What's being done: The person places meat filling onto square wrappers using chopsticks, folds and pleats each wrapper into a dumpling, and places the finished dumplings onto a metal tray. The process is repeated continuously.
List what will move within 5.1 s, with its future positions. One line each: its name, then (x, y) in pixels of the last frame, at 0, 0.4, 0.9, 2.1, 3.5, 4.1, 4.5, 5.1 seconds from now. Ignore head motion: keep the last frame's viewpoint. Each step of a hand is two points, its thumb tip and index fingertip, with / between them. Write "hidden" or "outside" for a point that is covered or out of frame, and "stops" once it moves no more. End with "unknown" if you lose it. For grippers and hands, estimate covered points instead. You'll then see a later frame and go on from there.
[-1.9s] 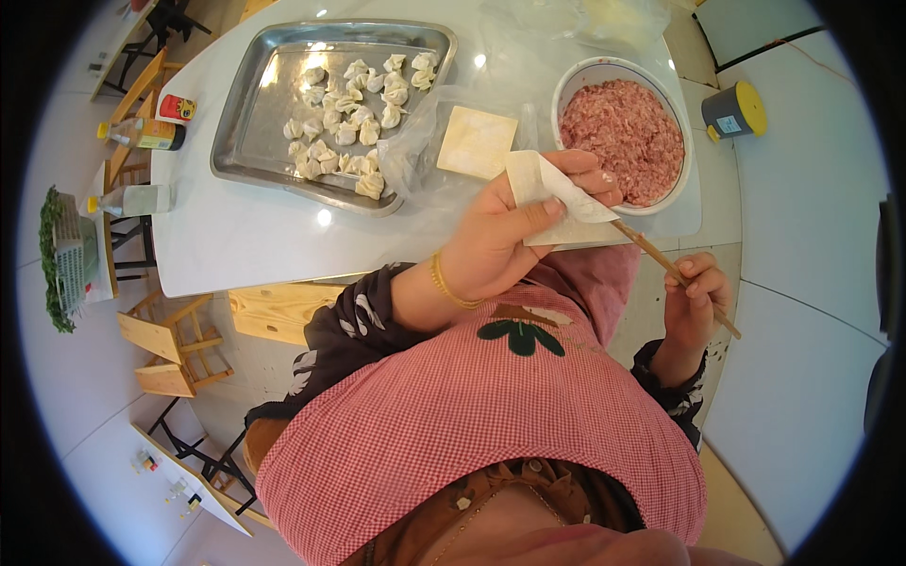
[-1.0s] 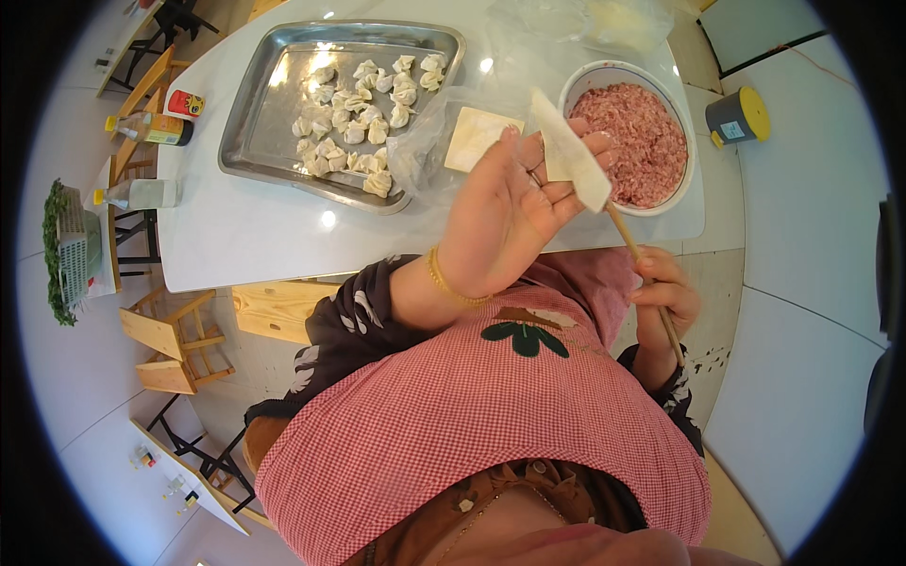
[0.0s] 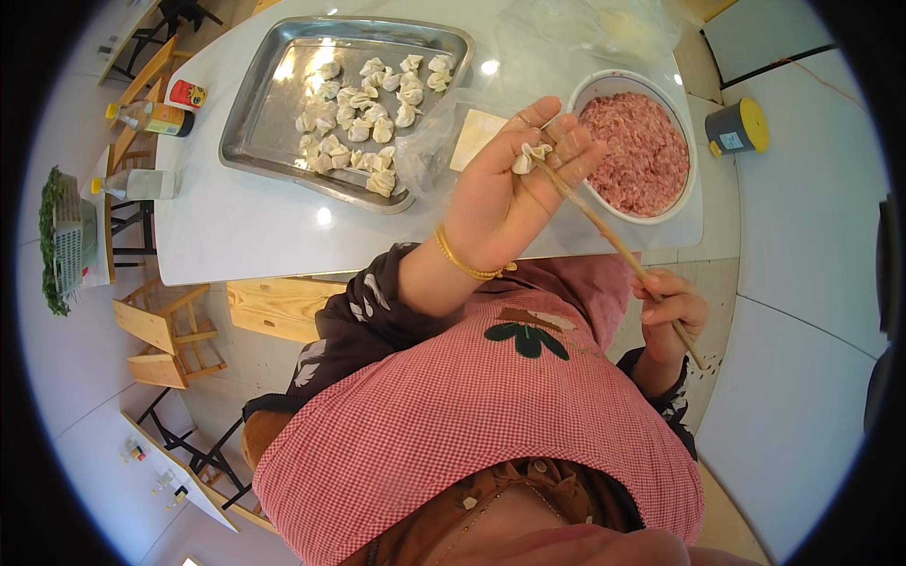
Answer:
wooden chopstick: (627, 255) (618, 258) (669, 235) (663, 231) (675, 226) (637, 230) (674, 250) (664, 257)
square dumpling wrapper: (531, 157) (455, 167) (381, 181) hidden hidden hidden hidden hidden
square dumpling wrapper: hidden hidden hidden (496, 147) (477, 133) (522, 197) (542, 213) (544, 219)
left hand: (528, 128)/(549, 103) (502, 125)/(531, 159) (346, 138)/(369, 150) (480, 161)/(464, 125) (480, 150)/(470, 142) (486, 174)/(521, 159) (516, 186)/(546, 172) (522, 197)/(550, 190)
right hand: (650, 308)/(644, 318) (628, 301)/(627, 313) (695, 293)/(688, 301) (694, 276)/(677, 265) (710, 258)/(683, 244) (656, 240)/(633, 234) (703, 257)/(675, 257) (699, 263)/(668, 267)

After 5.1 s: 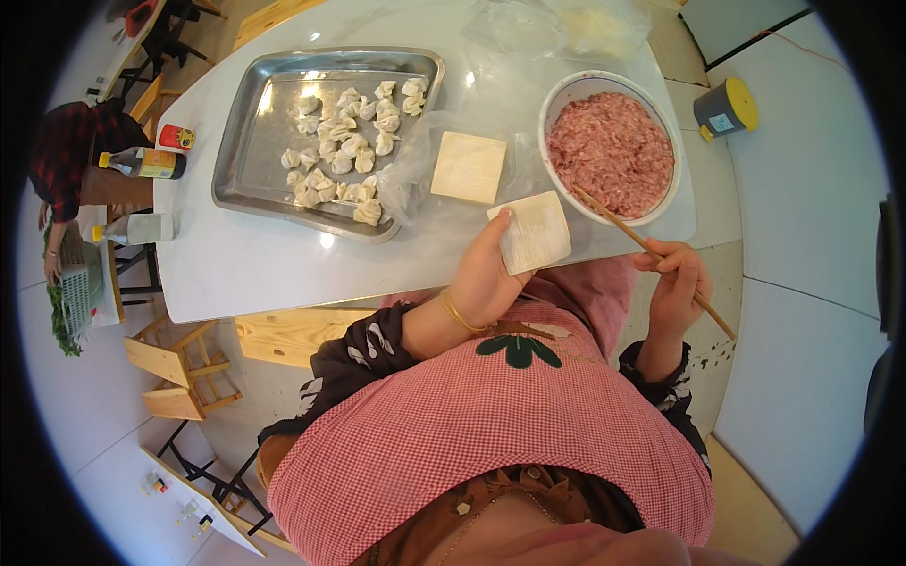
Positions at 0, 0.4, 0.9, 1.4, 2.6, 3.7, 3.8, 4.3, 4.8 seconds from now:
wooden chopstick: (658, 256) (671, 247) (647, 254) (653, 252) (631, 251) (625, 255) (630, 254) (612, 252) (647, 245)
square dumpling wrapper: (532, 232) (525, 223) (546, 192) (541, 188) (534, 179) (506, 180) (506, 176) (491, 177) hidden
left hand: (507, 212)/(536, 201) (495, 201)/(531, 190) (501, 165)/(549, 156) (495, 166)/(538, 153) (531, 180)/(548, 143) (488, 159)/(489, 136) (488, 160)/(486, 130) (489, 158)/(507, 147) (401, 155)/(446, 181)
right hand: (695, 258)/(663, 266) (709, 260)/(684, 262) (681, 274)/(671, 268) (694, 276)/(682, 269) (665, 284)/(652, 281) (671, 307)/(664, 301) (684, 311)/(676, 305) (656, 296)/(642, 292) (685, 294)/(681, 287)

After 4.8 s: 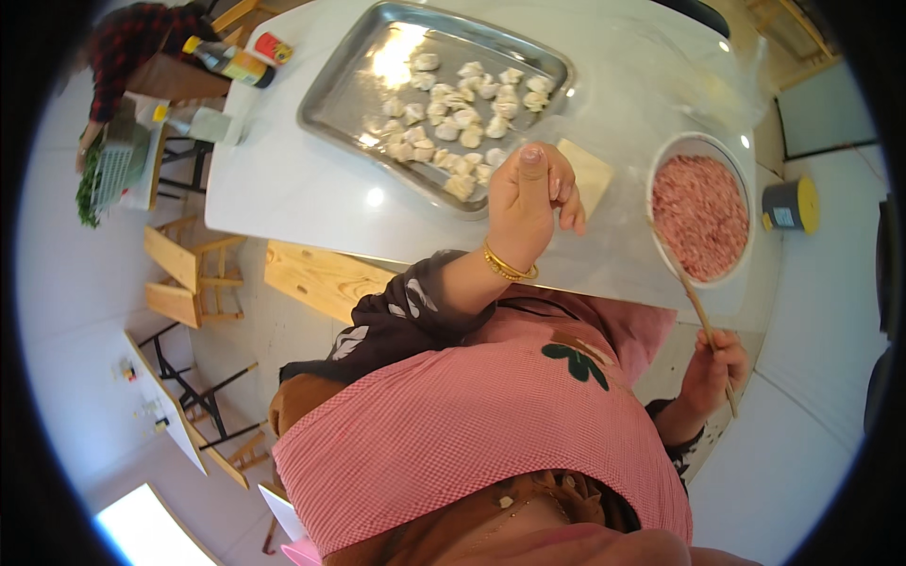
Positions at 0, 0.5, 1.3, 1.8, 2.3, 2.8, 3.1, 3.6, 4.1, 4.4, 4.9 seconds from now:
wooden chopstick: (699, 308) (703, 299) (717, 295) (700, 295) (705, 298) (706, 291) (715, 274) (688, 290) (726, 322) (720, 329) (730, 331)
square dumpling wrapper: (586, 175) (586, 175) (586, 175) (586, 175) (603, 180) (618, 177) (733, 258) (724, 274) (665, 278) (635, 290) (631, 282)
left hand: (528, 145)/(557, 185) (364, 77)/(371, 82) (578, 215)/(576, 190) (571, 201)/(567, 186) (565, 191)/(565, 184) (566, 172)/(569, 165) (591, 200)/(615, 203) (613, 236)/(659, 270) (597, 241)/(628, 252) (600, 274)/(623, 285) (590, 261)/(613, 274)
right hand: (716, 365)/(715, 357) (723, 356)/(719, 348) (750, 344)/(735, 322) (739, 344)/(717, 323) (741, 340)/(719, 320) (738, 337)/(715, 317) (677, 329)/(698, 258) (648, 303)/(667, 297) (763, 351)/(728, 327) (748, 329)/(717, 329) (762, 335)/(734, 332)

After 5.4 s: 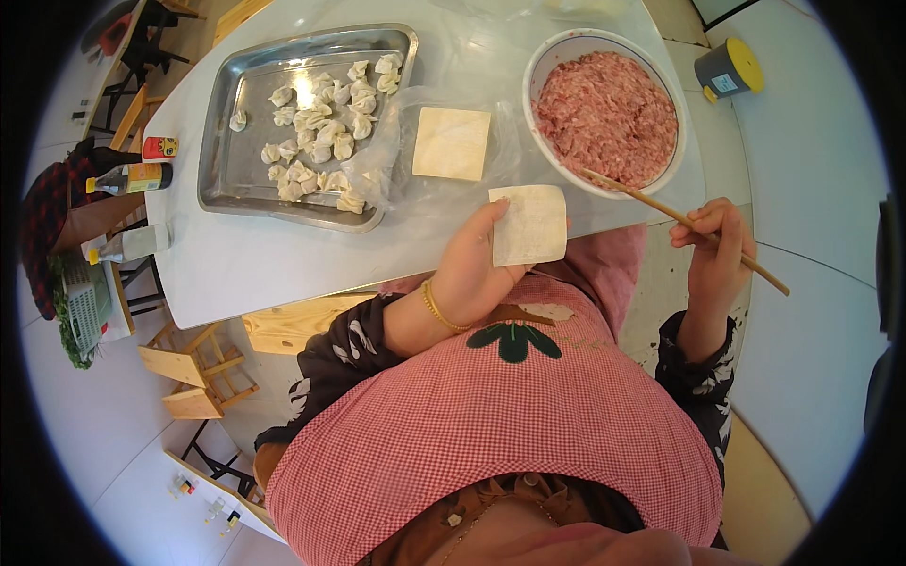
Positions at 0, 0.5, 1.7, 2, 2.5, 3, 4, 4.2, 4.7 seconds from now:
wooden chopstick: (692, 225) (706, 207) (653, 200) (666, 228) (644, 227) (626, 228) (601, 228) (645, 207) (662, 202)
square dumpling wrapper: (528, 225) (527, 198) (541, 167) (534, 185) (537, 147) (523, 134) hidden hidden (286, 76)
left hand: (504, 204)/(542, 195) (495, 173)/(534, 159) (484, 136)/(546, 120) (537, 181)/(566, 111) (527, 142)/(542, 121) (427, 102)/(545, 97) (447, 110)/(485, 126) (399, 123)/(425, 137) (404, 135)/(392, 119)
right hand: (734, 213)/(701, 226) (752, 217)/(726, 222) (715, 225)/(704, 218) (719, 244)/(708, 239) (687, 271)/(679, 260) (638, 268)/(640, 272) (624, 273)/(628, 279) (680, 263)/(681, 272) (696, 251)/(690, 248)

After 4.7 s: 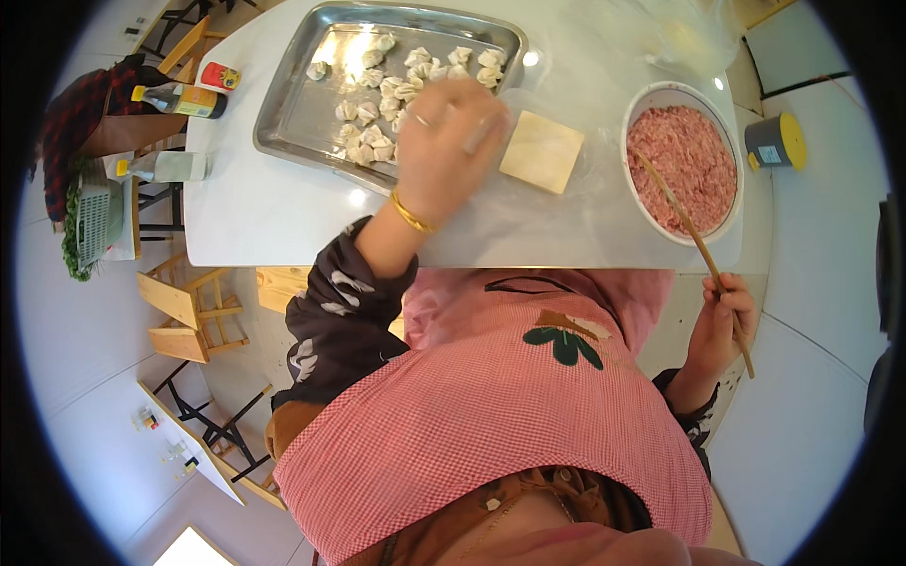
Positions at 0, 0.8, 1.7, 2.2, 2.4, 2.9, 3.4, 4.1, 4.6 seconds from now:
wooden chopstick: (705, 255) (713, 252) (704, 244) (707, 246) (696, 250) (687, 262) (707, 270) (712, 265) (721, 271)
square dumpling wrapper: (542, 151) (558, 149) (668, 229) (583, 231) (581, 236) (582, 227) (619, 188) (629, 193) (621, 179)
left hand: (499, 131)/(492, 112) (543, 143)/(539, 135) (624, 205)/(655, 223) (544, 168)/(611, 190) (564, 191)/(598, 206) (556, 193)/(597, 197) (572, 159)/(613, 157) (585, 161)/(626, 160) (568, 147)/(617, 142)
right hand: (725, 304)/(720, 302) (738, 305)/(731, 295) (660, 266)/(676, 261) (738, 272)/(704, 243) (717, 260)/(695, 252) (713, 275)/(688, 272) (756, 316)/(727, 316) (767, 306)/(747, 308) (744, 327)/(747, 320)

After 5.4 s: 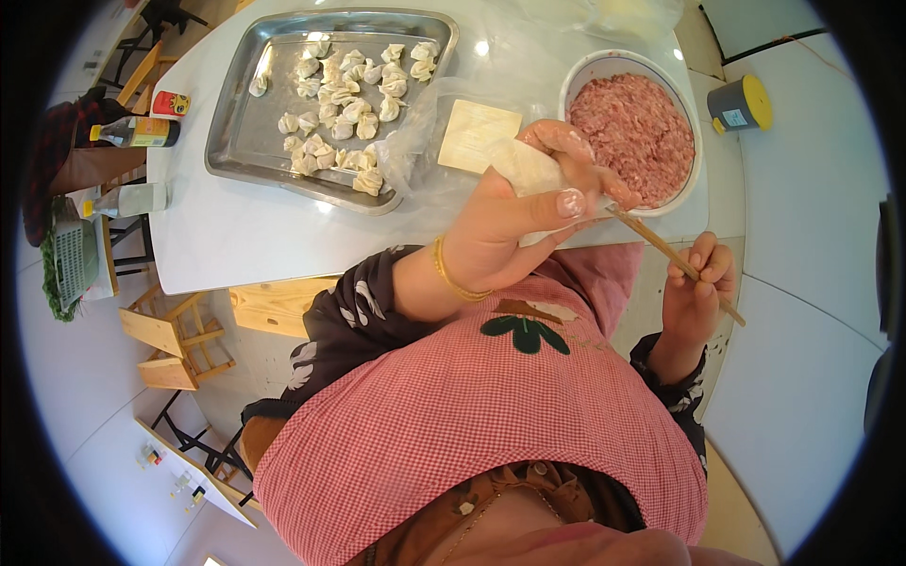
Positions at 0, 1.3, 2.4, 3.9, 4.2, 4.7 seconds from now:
wooden chopstick: (665, 249) (638, 253) (639, 245) (673, 216) (684, 224) (665, 233)
square dumpling wrapper: (534, 177) (528, 161) hidden (233, 148) stops
square dumpling wrapper: (477, 134) (477, 134) (477, 134) (500, 129) (503, 147) (521, 168)
left hand: (552, 207)/(581, 153) (486, 113)/(524, 130) (443, 150)/(466, 169) (476, 135)/(478, 122) (450, 117)/(492, 100) (478, 136)/(524, 115)
right hand: (707, 286)/(702, 274) (660, 293)/(662, 290) (683, 288)/(681, 285) (711, 266)/(700, 258) (713, 251)/(697, 239) (687, 244)/(662, 237)

